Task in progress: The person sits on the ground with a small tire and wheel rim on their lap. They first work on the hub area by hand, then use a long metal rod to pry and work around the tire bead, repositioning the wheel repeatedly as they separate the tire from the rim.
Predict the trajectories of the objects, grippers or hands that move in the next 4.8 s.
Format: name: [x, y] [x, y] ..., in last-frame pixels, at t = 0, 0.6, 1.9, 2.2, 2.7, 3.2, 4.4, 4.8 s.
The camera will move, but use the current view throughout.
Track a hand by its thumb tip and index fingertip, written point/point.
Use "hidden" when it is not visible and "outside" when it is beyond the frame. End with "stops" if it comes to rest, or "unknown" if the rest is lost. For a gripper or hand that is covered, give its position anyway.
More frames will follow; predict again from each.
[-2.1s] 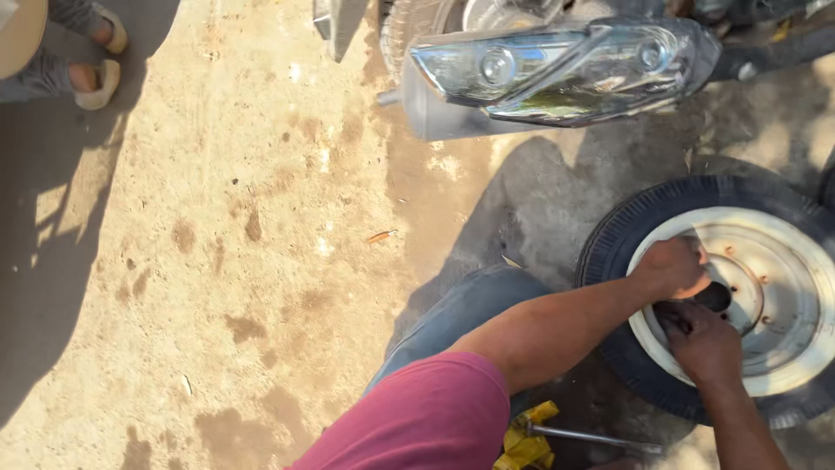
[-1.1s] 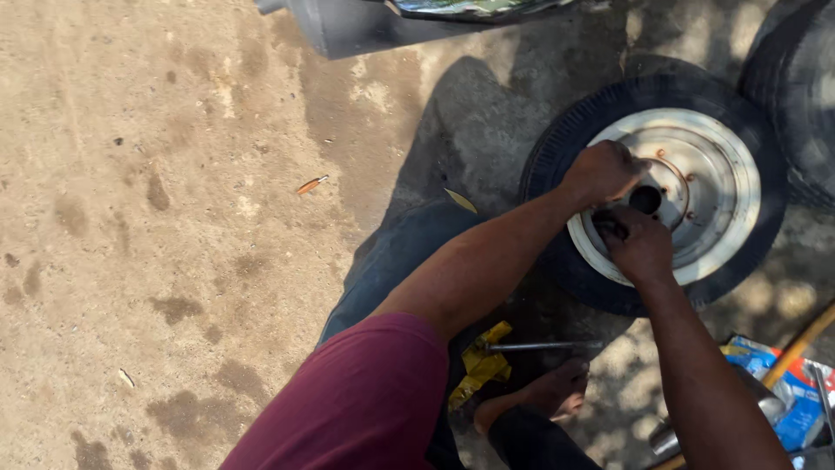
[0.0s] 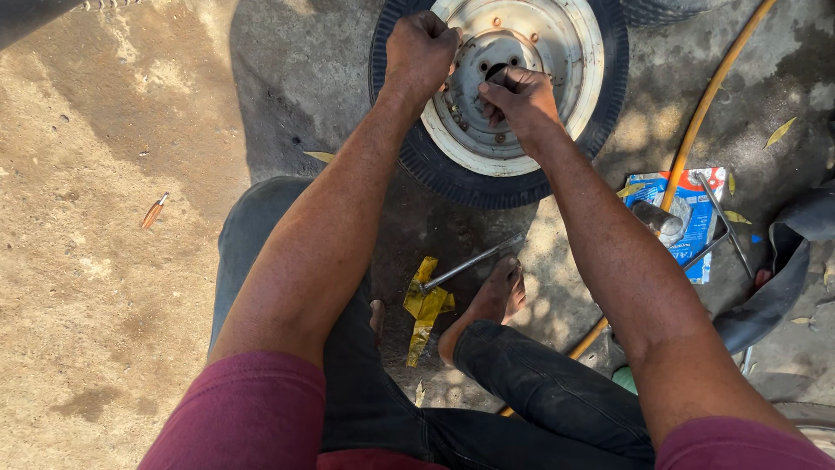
small rusty hex nut: [481, 89] [457, 79] [448, 77] [447, 71] [452, 70] stops
left hand: [462, 24]/[454, 41] [437, 24]/[446, 22] [430, 8]/[434, 18] [431, 7]/[430, 14] outside/[439, 8] outside/[437, 6] [439, 6]/[440, 13] [440, 5]/[443, 12]
right hand: [479, 84]/[480, 92] [457, 79]/[468, 80] [450, 79]/[451, 71] [446, 74]/[453, 62] [452, 87]/[455, 59] stops

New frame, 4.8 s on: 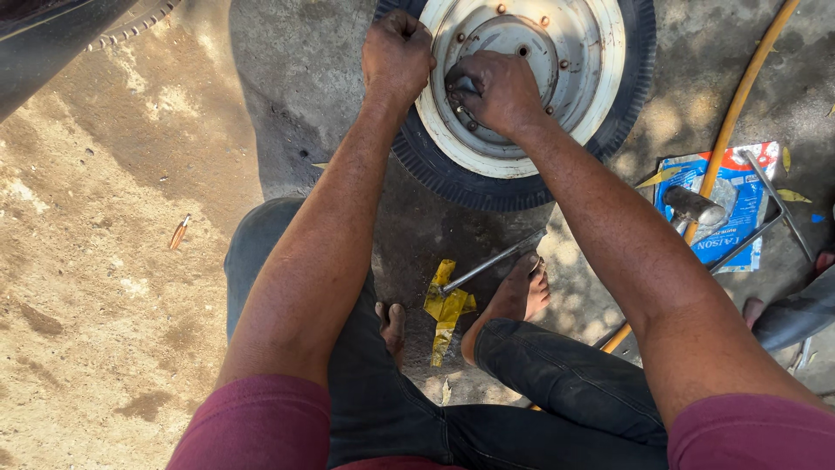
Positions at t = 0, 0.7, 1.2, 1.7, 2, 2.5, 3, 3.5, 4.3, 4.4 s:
small rusty hex nut: hidden hidden hidden hidden hidden [471, 64] [491, 32] [447, 41] [443, 41] [450, 35]
left hand: [427, 22]/[432, 28] [430, 25]/[432, 33] [428, 22]/[429, 32] [429, 22]/[429, 31] [431, 24]/[430, 35] [415, 26]/[417, 34] [410, 43]/[414, 48] [403, 58]/[408, 64] [424, 43]/[427, 39] [428, 41]/[433, 61]
right hand: [456, 100]/[456, 74] [451, 89]/[456, 72] [449, 86]/[452, 75] [451, 95]/[461, 73] [459, 96]/[464, 73] [485, 58]/[479, 49] [505, 19]/[503, 18] [452, 38]/[459, 34] [450, 42]/[458, 26] [451, 35]/[463, 21]

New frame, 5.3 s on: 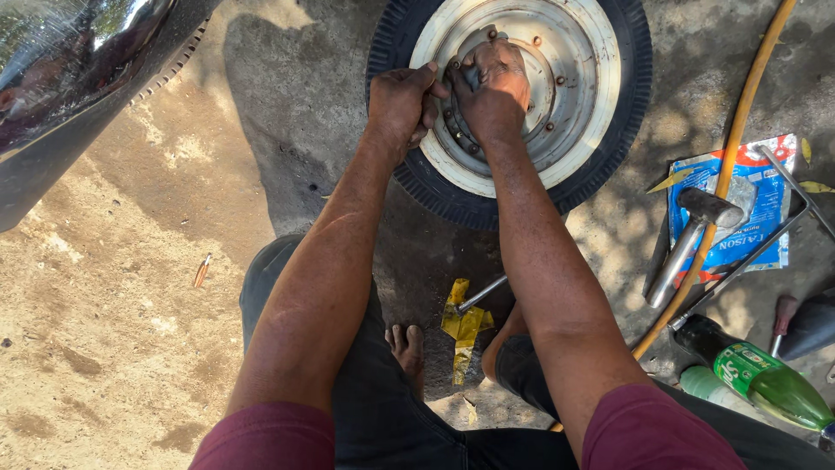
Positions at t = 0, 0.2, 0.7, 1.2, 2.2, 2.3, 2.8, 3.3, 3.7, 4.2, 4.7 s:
small rusty hex nut: [454, 65] [455, 64] [453, 65] hidden hidden hidden [448, 120] stops
small rusty hex nut: hidden hidden hidden hidden [502, 93] [489, 95] [480, 94] [448, 119] [496, 100] [482, 90] [480, 87]
left hand: [430, 65]/[439, 95] [431, 66]/[439, 97] [434, 70]/[440, 97] [447, 84]/[446, 102] [442, 89]/[439, 105] [443, 90]/[440, 106] [423, 92]/[426, 92] [446, 95]/[456, 81] [448, 79]/[450, 96] [443, 73]/[441, 107] [441, 69]/[437, 103]
right hand: [453, 71]/[470, 66] [454, 73]/[472, 62] [452, 78]/[472, 73] [473, 137]/[489, 147] [510, 93]/[504, 89] [493, 92]/[498, 85] [481, 92]/[492, 91] [461, 112]/[451, 102] [493, 92]/[499, 96] [475, 92]/[488, 91] [471, 92]/[491, 92]

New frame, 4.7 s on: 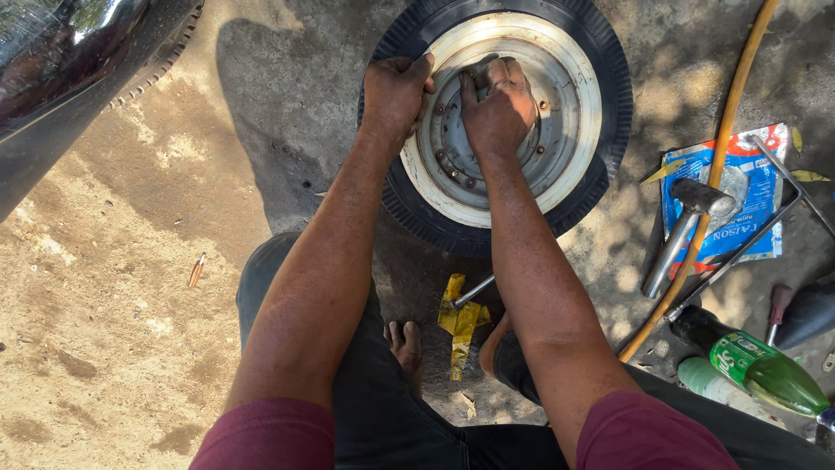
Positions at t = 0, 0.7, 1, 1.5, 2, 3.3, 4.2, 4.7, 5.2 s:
small rusty hex nut: hidden hidden [520, 109] [539, 95] [528, 86] [518, 63] [524, 68] [528, 68] [530, 64]
left hand: [430, 57]/[427, 91] [436, 76]/[433, 94] [440, 85]/[448, 79] [440, 88]/[449, 84] [454, 96]/[454, 87] [523, 63]/[512, 64] [534, 80]/[519, 76] [536, 76]/[522, 63] [529, 57]/[515, 55]
right hand: [461, 80]/[481, 80] [468, 88]/[484, 86] [529, 92]/[526, 82] [554, 91]/[551, 82] [524, 88]/[533, 85] [603, 65]/[609, 74] [604, 61]/[610, 71] [608, 58]/[612, 69] [617, 53]/[622, 62]

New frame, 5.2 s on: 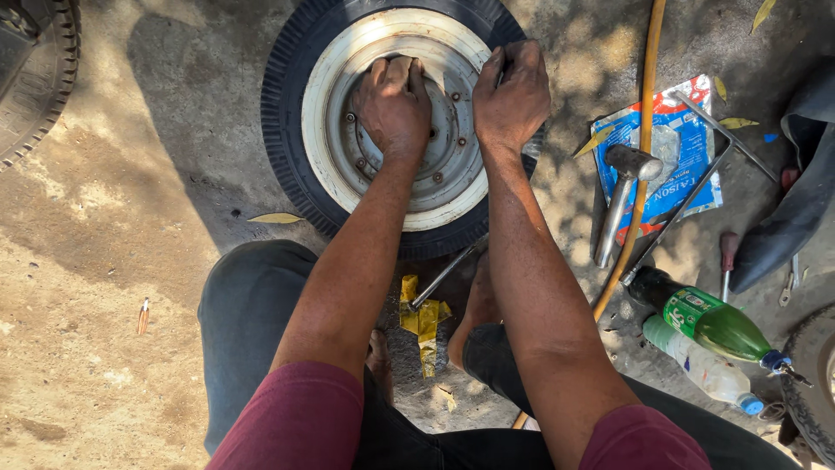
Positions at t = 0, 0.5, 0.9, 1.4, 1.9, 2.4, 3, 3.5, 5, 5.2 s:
small rusty hex nut: hidden hidden hidden hidden hidden hidden hidden [415, 69] [459, 103] [459, 101]
left hand: [417, 58]/[405, 58] [427, 66]/[406, 63] [423, 73]/[410, 66] [423, 74]/[408, 64] [422, 76]/[409, 64] [419, 77]/[402, 69] [419, 73]/[421, 69] [415, 67]/[420, 64] [461, 111]/[451, 98] [461, 110]/[450, 102]
right hand: [499, 44]/[507, 52] [495, 39]/[505, 48] [496, 42]/[507, 49] [495, 43]/[504, 53] [502, 40]/[512, 53] [508, 30]/[495, 10] [560, 129]/[548, 121] [476, 108]/[477, 101] [525, 102]/[529, 97] [526, 100]/[530, 96]

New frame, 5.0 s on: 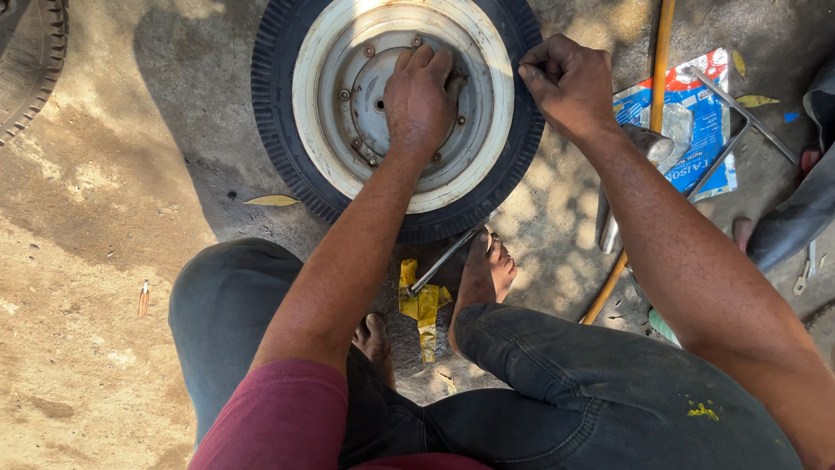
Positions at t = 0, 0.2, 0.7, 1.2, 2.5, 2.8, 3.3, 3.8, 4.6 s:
small rusty hex nut: hidden hidden [560, 44] [486, 84] [457, 124] [455, 124] stops
right hand: [525, 72]/[529, 66] [526, 69]/[530, 65] [553, 46]/[541, 33] [488, 88]/[487, 77] [462, 116]/[466, 111] [488, 85]/[491, 79] [486, 103]/[494, 91] [483, 111]/[488, 91] [495, 119]/[499, 99]

